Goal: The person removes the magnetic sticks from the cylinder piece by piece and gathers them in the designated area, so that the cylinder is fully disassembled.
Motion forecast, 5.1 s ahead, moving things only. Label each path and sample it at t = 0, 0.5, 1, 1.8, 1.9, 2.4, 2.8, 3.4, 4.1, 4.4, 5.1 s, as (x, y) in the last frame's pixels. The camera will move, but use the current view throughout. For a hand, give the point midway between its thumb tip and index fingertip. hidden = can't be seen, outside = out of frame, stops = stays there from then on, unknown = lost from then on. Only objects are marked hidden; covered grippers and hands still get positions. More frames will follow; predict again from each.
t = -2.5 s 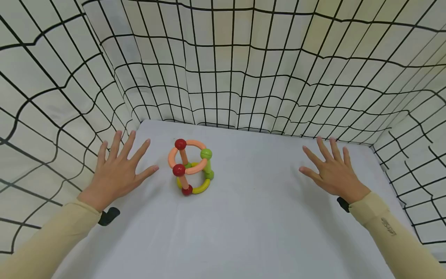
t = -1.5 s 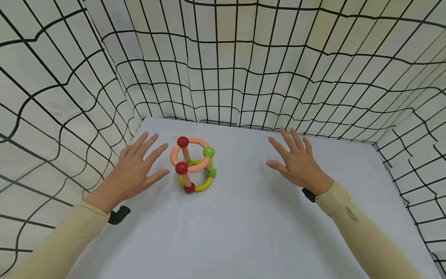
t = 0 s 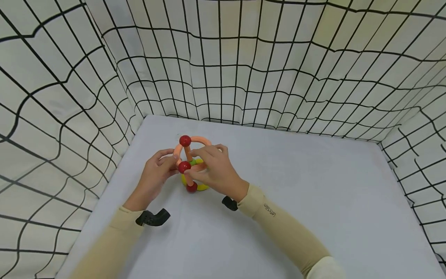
left hand: (169, 152) (170, 153) (170, 153) (170, 154) (170, 153) (173, 156) (171, 155) (169, 157) (173, 164) (176, 167) (180, 168)
right hand: (180, 165) (174, 168) (175, 168) (175, 167) (175, 167) (175, 168) (175, 168) (175, 168) (200, 155) (212, 159) (204, 174)

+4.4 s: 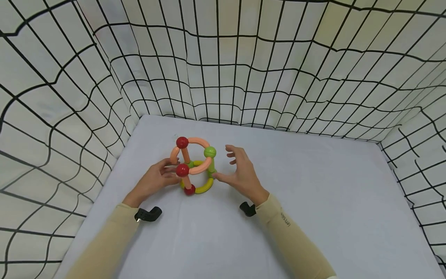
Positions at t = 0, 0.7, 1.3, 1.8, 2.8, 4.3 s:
magnetic stick and ball cylinder: (194, 165) (195, 166) (197, 166) (200, 166) (204, 167) (210, 167)
curved orange magnetic stick: (174, 155) (174, 155) (176, 156) (178, 161) (183, 168) (192, 173)
left hand: (173, 169) (177, 170) (181, 172) (180, 177) (185, 181) (192, 182)
right hand: (210, 161) (203, 176) (204, 176) (208, 173) (210, 171) (210, 181)

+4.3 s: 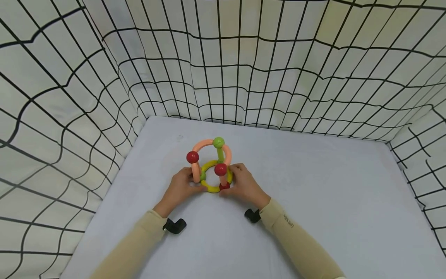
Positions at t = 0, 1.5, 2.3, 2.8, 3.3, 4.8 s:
magnetic stick and ball cylinder: (213, 166) (223, 166) stops
curved orange magnetic stick: (196, 172) (219, 180) (220, 179) (223, 179) stops
left hand: (196, 181) (206, 187) (208, 170) (208, 177) (195, 170) (208, 171)
right hand: (213, 180) (228, 181) (229, 182) (229, 181) (238, 169) (215, 182)

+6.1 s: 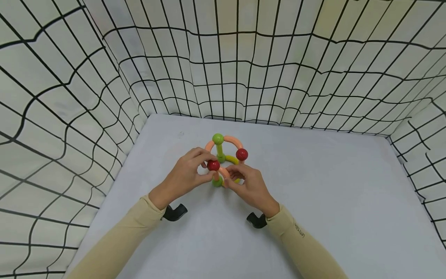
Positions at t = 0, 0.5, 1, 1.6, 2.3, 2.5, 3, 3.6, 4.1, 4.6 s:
curved orange magnetic stick: (225, 173) (231, 171) (252, 175) (276, 177) (302, 174) (307, 173) (313, 174) (316, 175) stops
right hand: (216, 177) (221, 173) (241, 175) (266, 176) (292, 173) (296, 173) (303, 171) (307, 172) (310, 171) (298, 168)

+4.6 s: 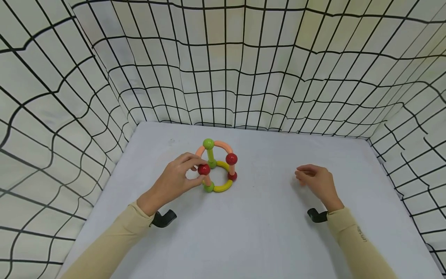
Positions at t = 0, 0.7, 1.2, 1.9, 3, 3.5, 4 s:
left hand: (198, 172) (184, 158) (182, 157) (190, 157) (193, 156) stops
right hand: (287, 170) (248, 172) (215, 172) (195, 171) stops

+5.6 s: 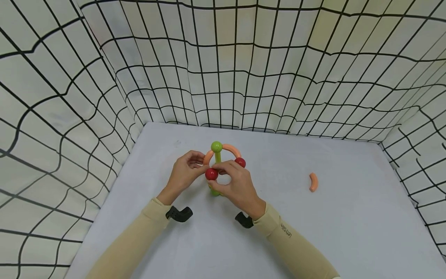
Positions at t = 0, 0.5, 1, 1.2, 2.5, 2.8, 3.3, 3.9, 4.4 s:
left hand: (199, 162) (194, 165) (196, 173) (200, 173) (207, 179) (208, 180) (209, 182) (207, 184) (205, 182)
right hand: (202, 175) (212, 172) (236, 170) (240, 173) (228, 184) (228, 182) (229, 181) (230, 179) (232, 175)

